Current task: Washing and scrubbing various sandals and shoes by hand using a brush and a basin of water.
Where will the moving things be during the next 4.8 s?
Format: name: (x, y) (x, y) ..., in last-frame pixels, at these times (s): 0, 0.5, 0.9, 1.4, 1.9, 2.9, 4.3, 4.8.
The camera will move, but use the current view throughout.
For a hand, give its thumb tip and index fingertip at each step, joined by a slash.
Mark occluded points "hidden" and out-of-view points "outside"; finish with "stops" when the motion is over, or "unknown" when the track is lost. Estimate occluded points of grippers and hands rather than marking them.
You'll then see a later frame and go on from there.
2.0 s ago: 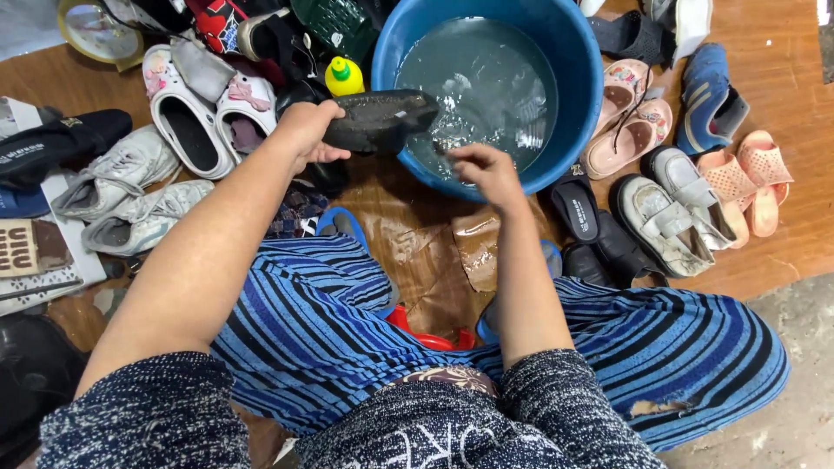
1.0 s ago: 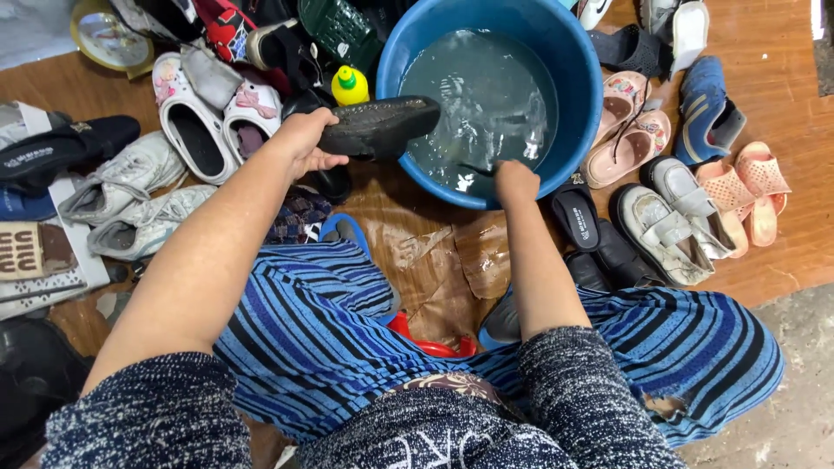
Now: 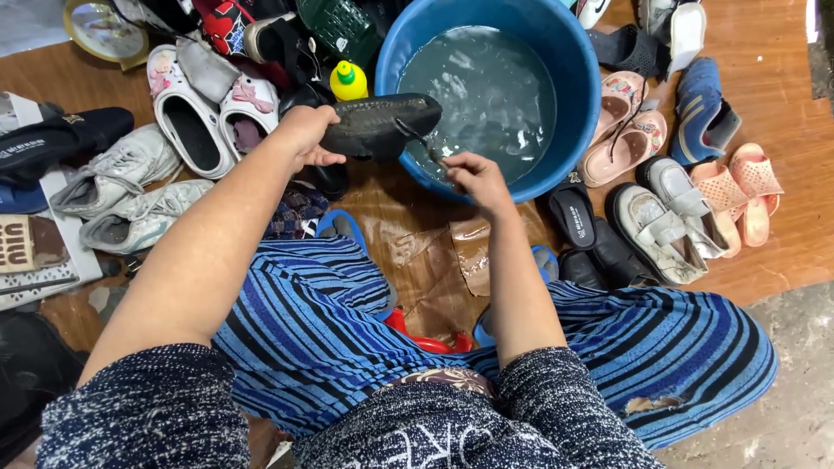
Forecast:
black slide sandal: (377, 124) (380, 135) (384, 138) (385, 139) (389, 141) stops
small dark scrubbing toothbrush: (424, 143) (464, 163) (469, 138) (445, 150) (466, 142) (421, 139) (418, 146) (425, 144)
left hand: (333, 119)/(320, 121) (345, 136)/(329, 130) (352, 140)/(336, 133) (351, 144)/(337, 129) (355, 146)/(343, 128) (360, 155)/(345, 127) (359, 148)/(345, 119) (359, 149)/(344, 120)
right hand: (448, 172)/(445, 161) (478, 171)/(472, 160) (491, 163)/(487, 154) (468, 173)/(465, 159) (495, 157)/(494, 151) (456, 147)/(446, 138) (448, 158)/(438, 145) (459, 158)/(451, 148)

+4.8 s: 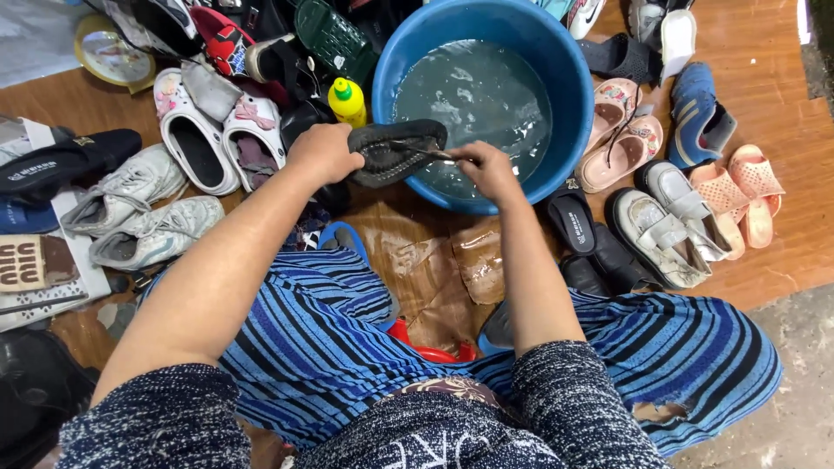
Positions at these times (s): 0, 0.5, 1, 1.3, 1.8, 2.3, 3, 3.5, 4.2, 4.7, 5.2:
small dark scrubbing toothbrush: (425, 152) (474, 152) (460, 151) (433, 164) (486, 151) (456, 139) (476, 144) (435, 163) (471, 144) (439, 146) (432, 155)
left hand: (359, 158)/(344, 130) (352, 142)/(337, 132) (359, 151)/(346, 130) (360, 151)/(347, 126) (359, 145)/(343, 134) (361, 146)/(346, 137) (369, 148)/(353, 140) (368, 145)/(357, 134) (366, 150)/(354, 122) stops
right hand: (458, 165)/(451, 155) (510, 167)/(506, 162) (490, 160)/(485, 156) (462, 168)/(461, 160) (504, 165)/(505, 162) (477, 154)/(474, 148) (505, 152)/(503, 151) (464, 173)/(460, 163) (499, 163)/(497, 156) (465, 159)/(462, 148) (445, 166)/(446, 158)

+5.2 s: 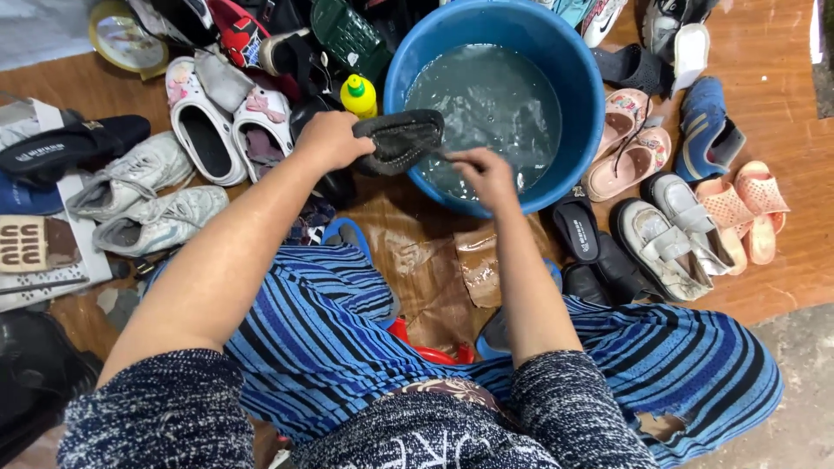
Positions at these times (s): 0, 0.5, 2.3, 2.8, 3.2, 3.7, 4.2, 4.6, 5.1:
small dark scrubbing toothbrush: (439, 155) (405, 158) hidden hidden hidden (495, 158) (401, 153) (441, 162) (452, 167)
left hand: (370, 145)/(355, 127) (372, 143)/(351, 138) (382, 157)/(368, 151) (374, 151)/(363, 149) (376, 160)/(364, 153) (362, 154)/(348, 154) (365, 153)/(348, 143) (369, 171)/(358, 139) (363, 178)/(355, 151)
right hand: (452, 167)/(452, 158) (415, 179)/(415, 170) unknown

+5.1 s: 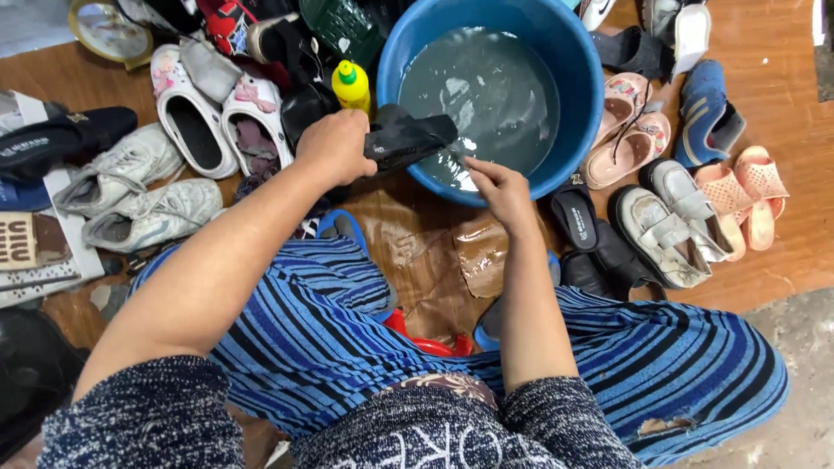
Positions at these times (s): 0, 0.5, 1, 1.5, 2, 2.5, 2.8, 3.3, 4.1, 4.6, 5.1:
small dark scrubbing toothbrush: (456, 154) (434, 157) (493, 171) (439, 152) (416, 160) (437, 154) (459, 144) (450, 154) (438, 165) (444, 164) (503, 125)
left hand: (366, 165)/(357, 136) (365, 166)/(364, 133) (367, 162)/(361, 132) (367, 160)/(358, 131) (380, 161)/(376, 133) (369, 160)/(378, 135) (368, 160)/(377, 136) (371, 148)/(384, 140) (366, 156)/(353, 144) (388, 127)/(372, 142) (385, 109)/(389, 130)
right hand: (468, 174)/(464, 159) (455, 176)/(451, 160) (517, 177)/(514, 176) (465, 174)/(458, 159) (454, 180)/(445, 165) (466, 178)/(462, 163) (479, 171)/(476, 156) (483, 168)/(477, 154) (466, 189)/(458, 182) (466, 184)/(461, 177) (516, 155)/(515, 149)

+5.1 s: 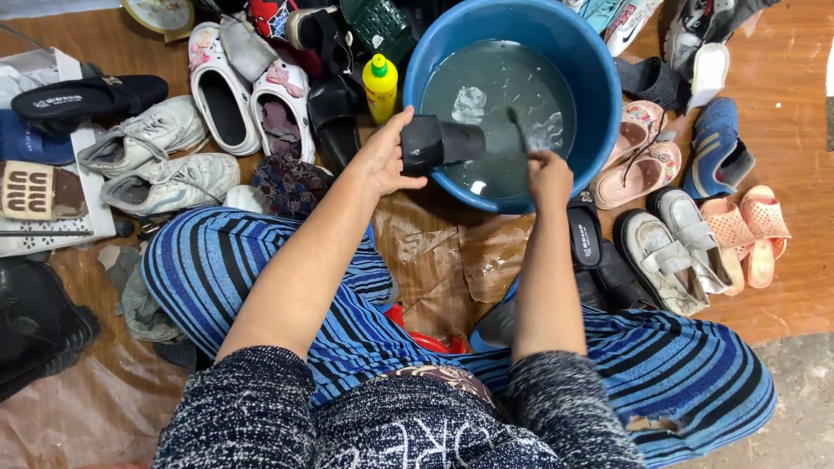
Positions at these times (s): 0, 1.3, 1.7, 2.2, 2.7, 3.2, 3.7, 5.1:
black slide sandal: (434, 143) (429, 120) (429, 122) (432, 121) (434, 126) stops
small dark scrubbing toothbrush: (521, 134) (488, 140) (460, 149) (454, 151) (474, 153) (469, 154) (500, 175) (459, 159)
left hand: (415, 105)/(413, 127) (416, 92)/(421, 106) (410, 103)/(421, 108) (418, 123)/(430, 120) (429, 140)/(433, 136) (434, 143)/(434, 140) (403, 117)/(423, 129) (379, 91)/(411, 115)
right hand: (531, 165)/(530, 159) (501, 172)/(493, 153) (482, 175)/(474, 159) (482, 177)/(474, 163) (493, 174)/(485, 160) (496, 178)/(486, 165) (514, 186)/(512, 184) (481, 176)/(471, 165)

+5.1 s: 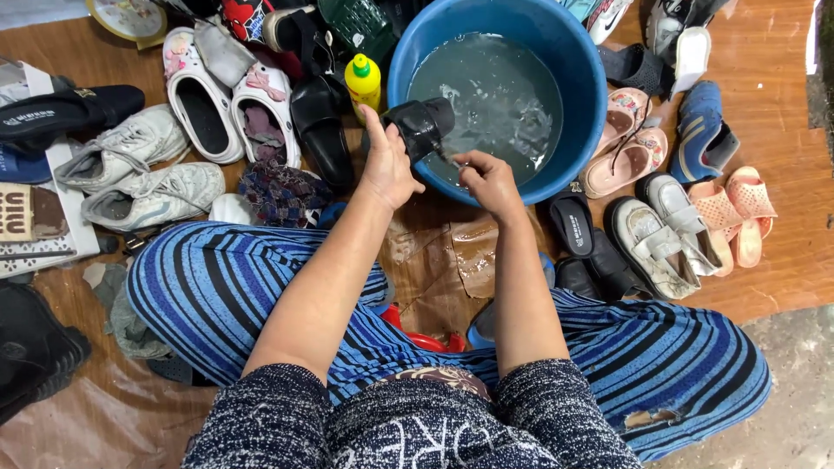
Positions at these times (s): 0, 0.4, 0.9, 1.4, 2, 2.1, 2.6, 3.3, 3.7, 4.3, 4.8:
small dark scrubbing toothbrush: (444, 156) (460, 148) (448, 160) (475, 152) (452, 153) (448, 151) (443, 150) (515, 148) (491, 131) (480, 142) (482, 155)
left hand: (358, 92)/(394, 114) (387, 108)/(404, 121) (448, 172)/(425, 146) (441, 175)/(421, 149) (439, 173)/(418, 149) (439, 173)/(417, 150) (424, 164)/(409, 154) (415, 163)/(407, 158) stops
right hand: (468, 172)/(457, 161) (477, 166)/(468, 154) (486, 174)/(474, 164) (493, 170)/(484, 162) (479, 174)/(469, 167) (476, 175)/(466, 168) (472, 173)/(463, 167) (528, 162)/(525, 164) (510, 163)/(504, 155) (495, 169)/(492, 160) (493, 170)/(487, 160)

